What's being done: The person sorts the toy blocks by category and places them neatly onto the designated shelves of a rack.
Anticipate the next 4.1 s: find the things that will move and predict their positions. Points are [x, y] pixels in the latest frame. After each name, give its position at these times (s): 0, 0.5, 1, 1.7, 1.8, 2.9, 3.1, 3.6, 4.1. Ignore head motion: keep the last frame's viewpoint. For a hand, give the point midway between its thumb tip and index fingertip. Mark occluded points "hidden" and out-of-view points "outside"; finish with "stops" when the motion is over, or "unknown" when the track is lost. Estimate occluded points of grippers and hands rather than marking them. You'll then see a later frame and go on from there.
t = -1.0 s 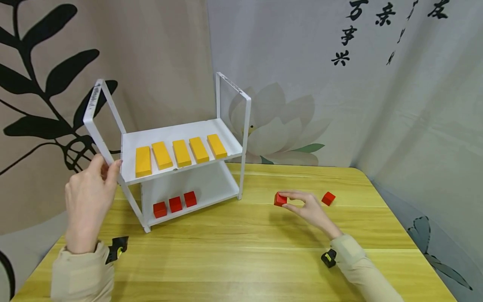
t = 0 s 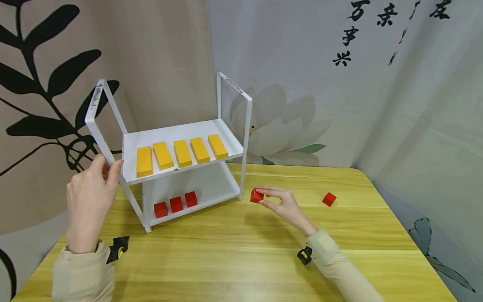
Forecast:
red cube block: [257, 195] [240, 194] [226, 192] [213, 193] [209, 194] [205, 195] stops
right hand: [253, 196] [237, 196] [222, 194] [208, 192] [205, 193] [199, 193] [199, 193] [200, 192] [218, 192]

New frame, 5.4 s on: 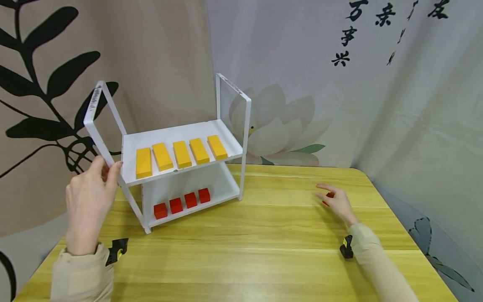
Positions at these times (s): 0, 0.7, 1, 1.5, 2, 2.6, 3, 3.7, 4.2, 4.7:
red cube block: [329, 198] [328, 200] [328, 200] [319, 196] [309, 193] [295, 189] [284, 188] [267, 188] [261, 188] [250, 187]
right hand: [312, 189] [325, 198] [325, 197] [316, 194] [306, 192] [292, 188] [281, 187] [264, 188] [258, 188] [247, 188]

